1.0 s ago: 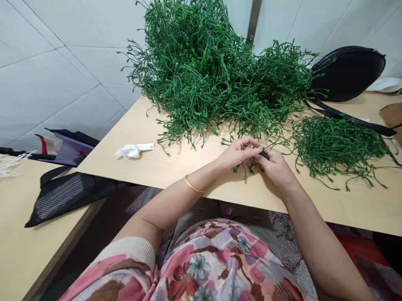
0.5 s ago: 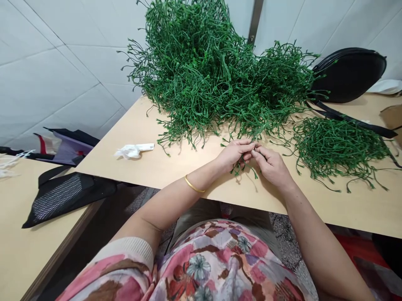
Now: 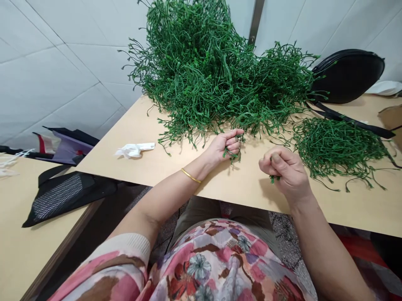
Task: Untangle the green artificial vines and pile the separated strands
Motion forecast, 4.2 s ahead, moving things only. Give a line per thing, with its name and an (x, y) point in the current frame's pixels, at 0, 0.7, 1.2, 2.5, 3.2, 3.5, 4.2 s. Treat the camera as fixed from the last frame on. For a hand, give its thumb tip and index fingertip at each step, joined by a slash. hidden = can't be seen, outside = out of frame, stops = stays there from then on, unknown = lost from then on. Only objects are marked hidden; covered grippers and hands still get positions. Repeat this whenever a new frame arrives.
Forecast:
small bunch of green artificial vines: (235, 149) (251, 153) (252, 156) (264, 153) (257, 149) (262, 155) (255, 151)
left hand: (241, 134)/(245, 135) (249, 134)/(258, 135) (252, 137)/(260, 138) (275, 136)/(282, 135) (257, 135)/(250, 134) (263, 146)/(272, 141) (252, 139)/(246, 145)
right hand: (270, 154)/(261, 165) (276, 150)/(274, 145) (255, 153)/(253, 155) (264, 139)/(260, 149) (262, 140)/(261, 144) (260, 141)/(264, 146) (260, 153)/(265, 161)

